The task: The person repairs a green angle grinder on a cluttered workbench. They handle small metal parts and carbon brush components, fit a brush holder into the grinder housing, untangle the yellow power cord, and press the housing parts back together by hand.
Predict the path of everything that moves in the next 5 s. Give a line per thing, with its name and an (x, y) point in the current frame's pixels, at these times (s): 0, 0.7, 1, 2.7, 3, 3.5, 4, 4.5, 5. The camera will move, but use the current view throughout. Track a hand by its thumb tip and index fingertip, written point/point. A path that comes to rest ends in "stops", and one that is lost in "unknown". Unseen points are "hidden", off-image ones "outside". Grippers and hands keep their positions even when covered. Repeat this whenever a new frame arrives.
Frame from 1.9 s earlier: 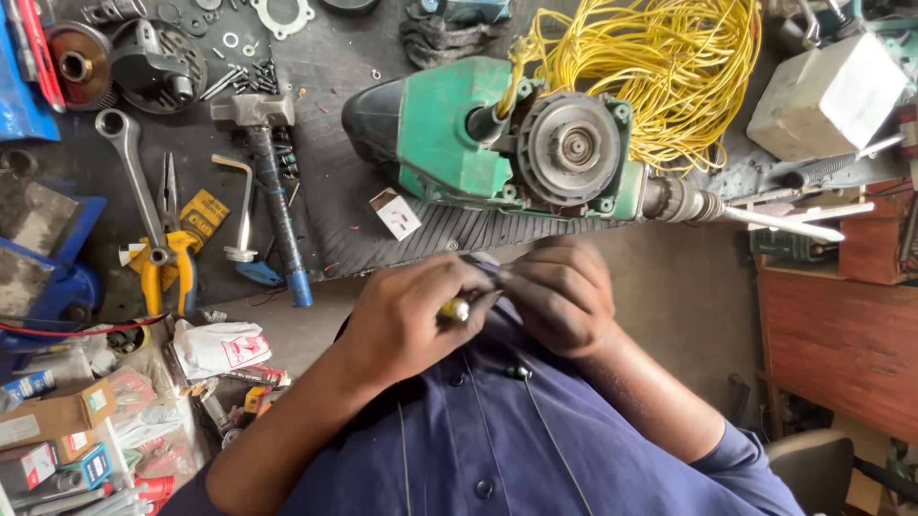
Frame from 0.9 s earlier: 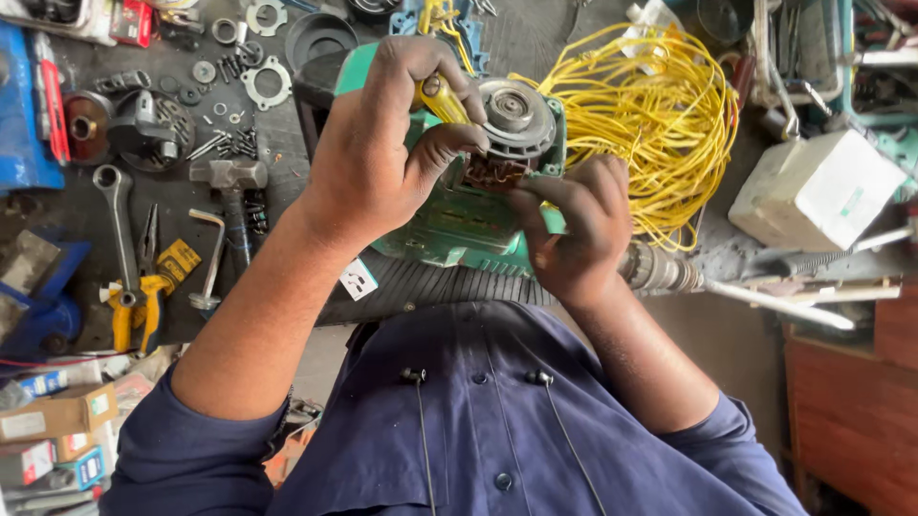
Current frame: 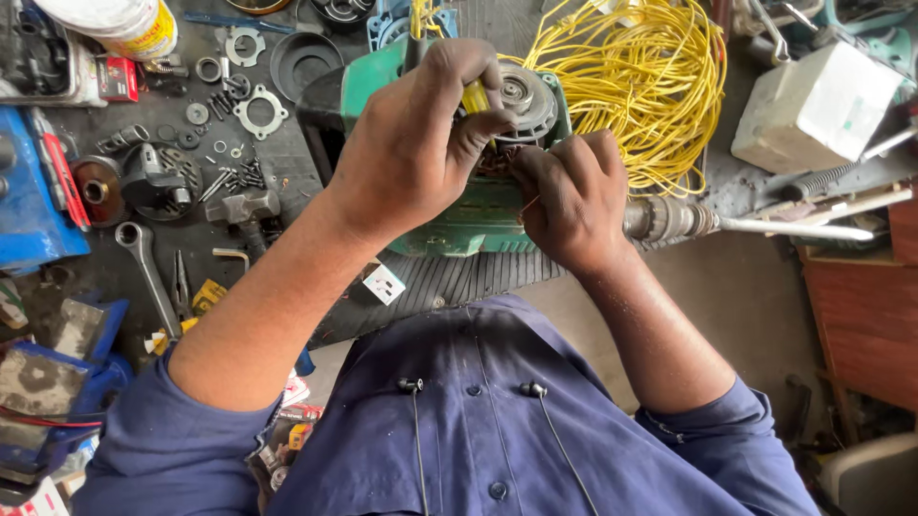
green power tool: (466, 186) (466, 190) (464, 192) hidden (469, 199) (466, 202) (463, 213) stops
yellow-handled screwdriver: (476, 100) (533, 61) hidden hidden hidden hidden hidden hidden hidden
carbon brush with copper lead: (524, 183) (519, 181) (506, 188) (519, 258) (536, 177) (529, 178) (530, 193) (515, 196) (515, 192)
left hand: (513, 115)/(479, 71) (536, 66)/(533, 25) (534, 85)/(535, 41) unknown
right hand: (528, 177)/(520, 150) (513, 175)/(518, 153) (524, 181)/(525, 168) (541, 262)/(540, 230) (532, 180)/(554, 180) (540, 191)/(546, 178) (527, 196)/(539, 206) (511, 203)/(515, 202) (515, 200)/(524, 199)

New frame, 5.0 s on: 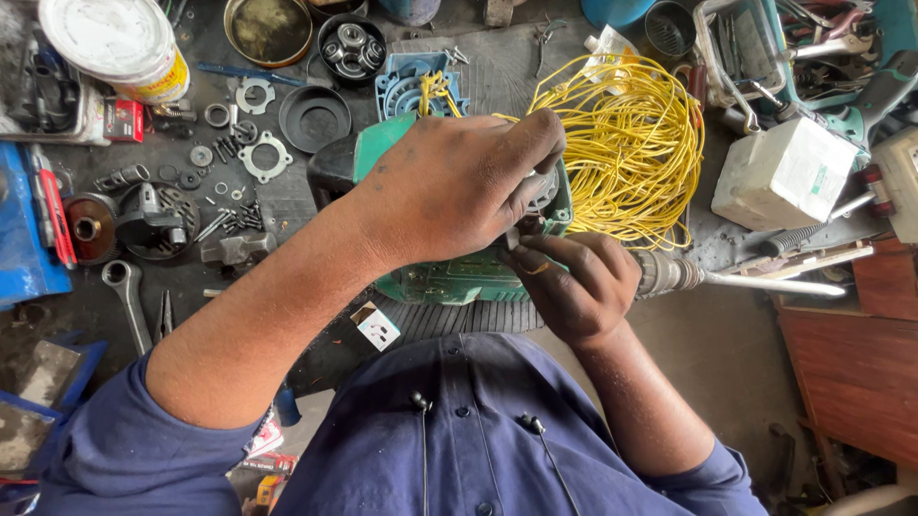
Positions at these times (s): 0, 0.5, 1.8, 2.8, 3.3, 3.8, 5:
yellow-handled screwdriver: hidden hidden (519, 186) hidden hidden hidden (520, 323)
carbon brush with copper lead: (514, 241) (517, 248) (537, 238) (539, 238) (539, 226) (536, 310) (556, 425)
left hand: (535, 179)/(538, 143) (539, 190)/(542, 155) (518, 189)/(553, 121) unknown
right hand: (513, 248)/(523, 248) (511, 240)/(533, 265) (517, 242)/(571, 173) (516, 228)/(554, 220) (531, 243)/(544, 260) (570, 322)/(569, 330) (593, 423)/(605, 425)

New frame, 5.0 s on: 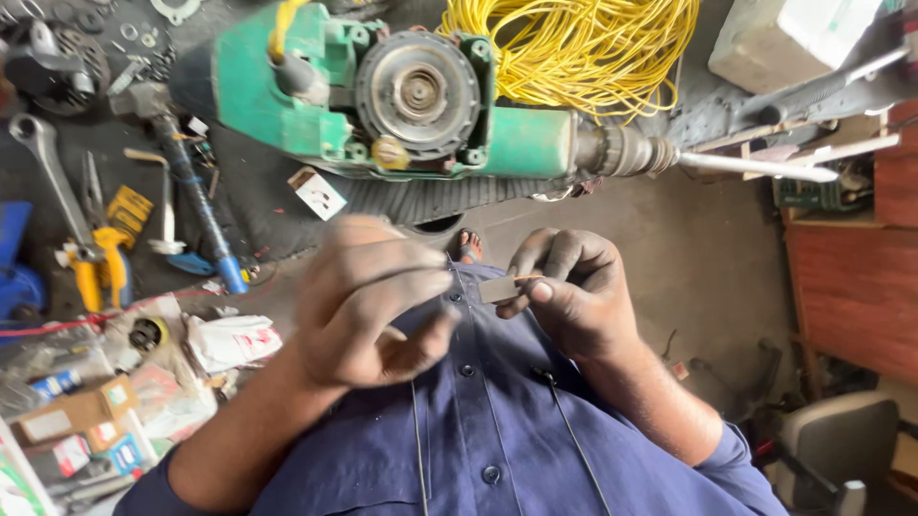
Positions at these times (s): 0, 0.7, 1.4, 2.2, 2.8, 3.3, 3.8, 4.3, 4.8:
carbon brush with copper lead: (501, 290) (479, 242) (382, 311) (170, 357) (80, 307) outside hidden hidden hidden
gray sandpaper with yellow backing: (128, 212) (128, 212) (128, 212) (157, 196) outside (5, 258) outside outside (7, 276)
left hand: (463, 292)/(440, 261) (483, 273)/(453, 242) (390, 318)/(375, 296) (163, 350)/(148, 311) (30, 279)/(15, 254) outside outside outside outside
right hand: (537, 286)/(554, 291) (512, 236)/(527, 229) (380, 294)/(374, 299) (144, 230)/(110, 165) (30, 275)/outside (62, 306)/(9, 295) outside outside outside

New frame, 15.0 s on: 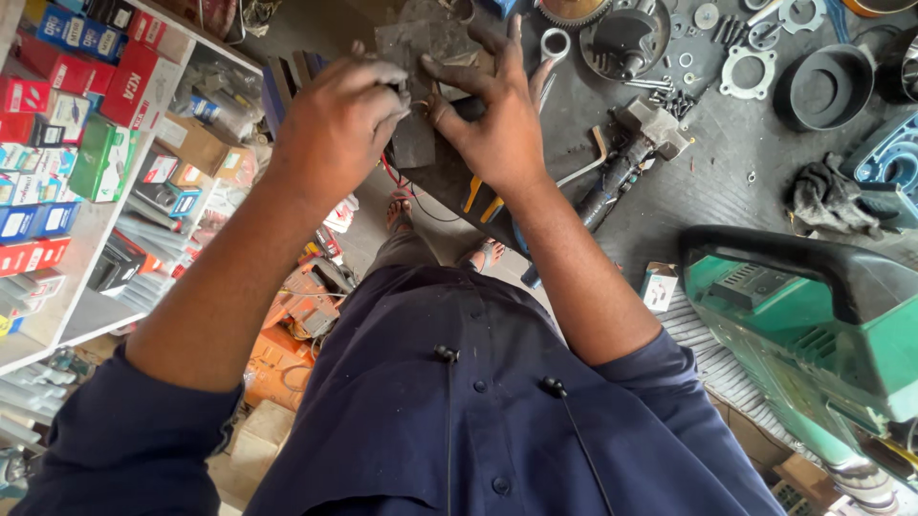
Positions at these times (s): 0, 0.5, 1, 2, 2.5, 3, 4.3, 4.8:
carbon brush with copper lead: hidden hidden (401, 118) (470, 339) (607, 428) (743, 415) (757, 396) (757, 394)
gray sandpaper with yellow backing: (415, 115) (414, 112) (416, 113) (432, 100) stops
right hand: (403, 83)/(403, 29) (398, 80)/(400, 29) (394, 73)/(394, 12) (469, 359)/(493, 355) (623, 441)/(620, 424) (754, 415)/(902, 443) (739, 395)/(841, 405) (737, 392)/(837, 403)

